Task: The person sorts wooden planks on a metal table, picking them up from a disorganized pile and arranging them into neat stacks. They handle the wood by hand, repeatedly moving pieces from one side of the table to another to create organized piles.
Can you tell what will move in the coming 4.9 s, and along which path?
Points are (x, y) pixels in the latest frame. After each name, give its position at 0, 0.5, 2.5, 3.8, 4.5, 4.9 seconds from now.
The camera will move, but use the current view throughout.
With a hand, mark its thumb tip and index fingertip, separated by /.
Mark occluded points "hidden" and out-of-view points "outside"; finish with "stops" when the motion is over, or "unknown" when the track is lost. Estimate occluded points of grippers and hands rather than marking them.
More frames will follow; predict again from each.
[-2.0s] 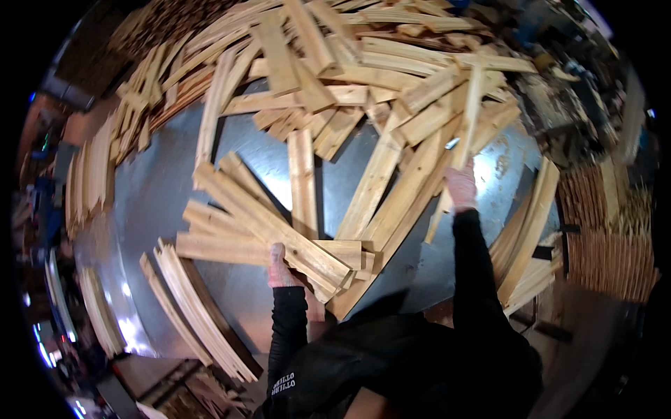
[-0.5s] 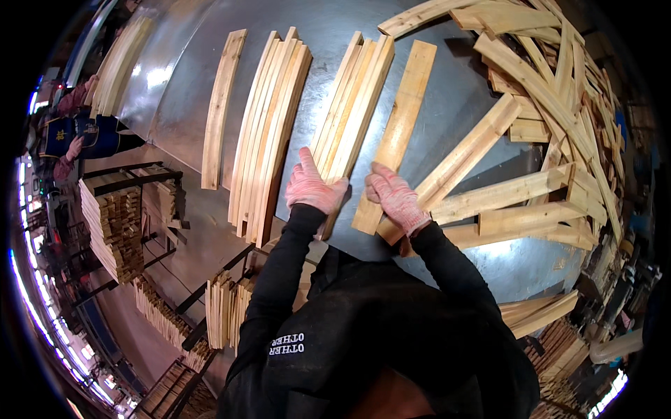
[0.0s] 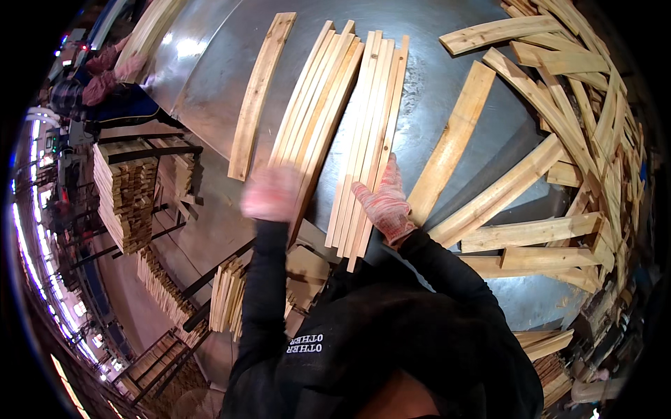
golden wooden plank: (453, 141) (445, 146) (497, 192) stops
long knotty wooden plank: hidden hidden (551, 123) (492, 164) (370, 151) (370, 151)
tan wooden plank: hidden hidden hidden (508, 214) (500, 216) (484, 199)
wide wooden plank: hidden hidden (559, 268) (545, 247) (537, 195) (432, 162)
left hand: (296, 175)/(276, 173) (250, 149)/(237, 141) (345, 111)/(354, 125) (472, 193)/(472, 181) (508, 237)/(512, 220) (441, 177)/(436, 170)
right hand: (354, 188)/(394, 157) (414, 174)/(458, 152) (592, 195)/(594, 184) (567, 242)/(573, 254) (518, 243)/(542, 234) (470, 241)/(487, 227)

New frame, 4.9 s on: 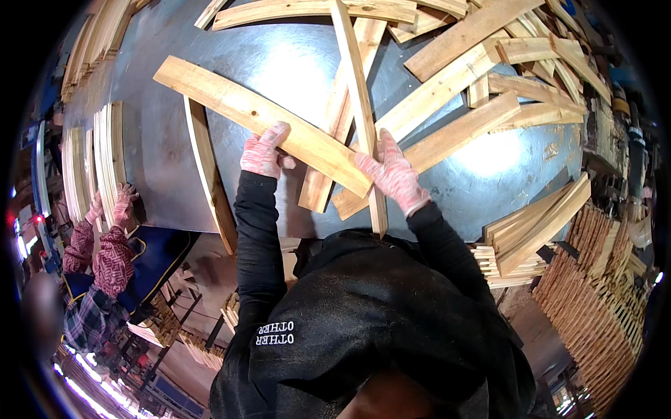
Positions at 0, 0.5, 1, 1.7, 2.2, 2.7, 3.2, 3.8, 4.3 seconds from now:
golden wooden plank: (341, 110) (341, 110) (341, 110) (361, 82) (331, 90) hidden hidden hidden hidden
tan wooden plank: (362, 110) (325, 107) (304, 132) (300, 97) hidden hidden hidden hidden hidden
wide wooden plank: (262, 124) (311, 132) (282, 150) (288, 142) hidden hidden hidden hidden hidden
pale wooden plank: (432, 97) (432, 97) (412, 109) (295, 134) (290, 120) hidden hidden hidden hidden
light wooden plank: hidden (310, 6) (310, 6) (310, 6) (310, 6) (318, 14) (288, 100) (314, 99) hidden
left hand: (278, 128)/(280, 124) (315, 136)/(323, 131) (281, 153)/(285, 141) (292, 130)/(286, 120) (293, 129)/(269, 129) (290, 164)/(256, 142) (308, 150)/(254, 136) (264, 136)/(249, 132) (267, 142)/(272, 122)
right hand: (354, 158)/(383, 132) (325, 170)/(338, 133) (451, 102)/(429, 68) (343, 99)/(367, 94) (321, 99)/(335, 98) (366, 17)/(364, 6) (335, 126)/(330, 97) (331, 169)/(346, 147) (340, 158)/(334, 141)

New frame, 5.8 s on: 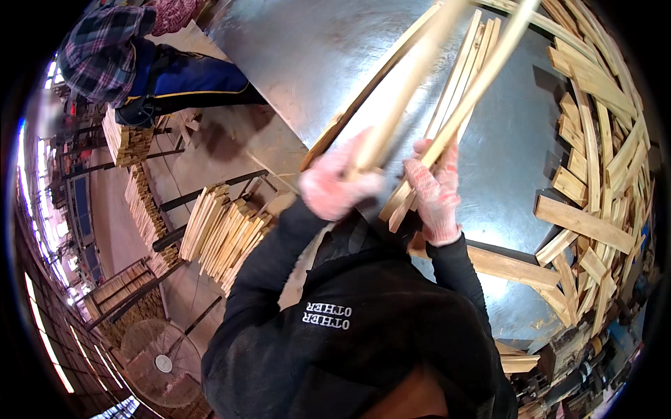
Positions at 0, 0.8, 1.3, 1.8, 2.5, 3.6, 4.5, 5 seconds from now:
small stack of wooden planks: (453, 110) (460, 103) (446, 112) (440, 111) (395, 98) hidden hidden hidden
pair of wooden planks: (404, 89) (328, 20) (428, 93) hidden hidden hidden hidden hidden
reddish-grained wooden plank: hidden hidden (465, 115) (492, 160) (447, 114) (478, 371) hidden hidden
broad tan wooden plank: (491, 264) (491, 264) (491, 264) (491, 264) (491, 264) (502, 272) (518, 347) (526, 320)
left hand: (380, 182)/(369, 128) (297, 112)/(298, 81) (428, 147)/(399, 108) (434, 148)/(412, 108) (380, 161)/(349, 125) (445, 260)/(482, 234) (470, 344)/(490, 321) (521, 333)/(537, 320)
right hand: (407, 163)/(445, 128) (372, 113)/(420, 87) (435, 156)/(460, 147) (473, 217)/(489, 214) (367, 183)/(388, 161) (390, 387)/(417, 396) (402, 368)/(407, 373) (477, 362)/(479, 345)

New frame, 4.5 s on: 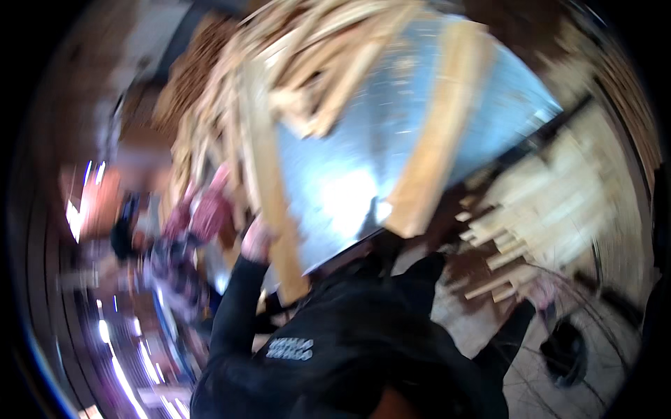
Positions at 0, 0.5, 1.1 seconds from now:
broad tan wooden plank: (267, 178) (263, 174) (253, 188)
left hand: (272, 231)/(284, 206) (274, 174)/(286, 146) (273, 180)/(273, 166)
right hand: (553, 261)/(565, 254) (332, 199)/(329, 199) (275, 178)/(247, 155)

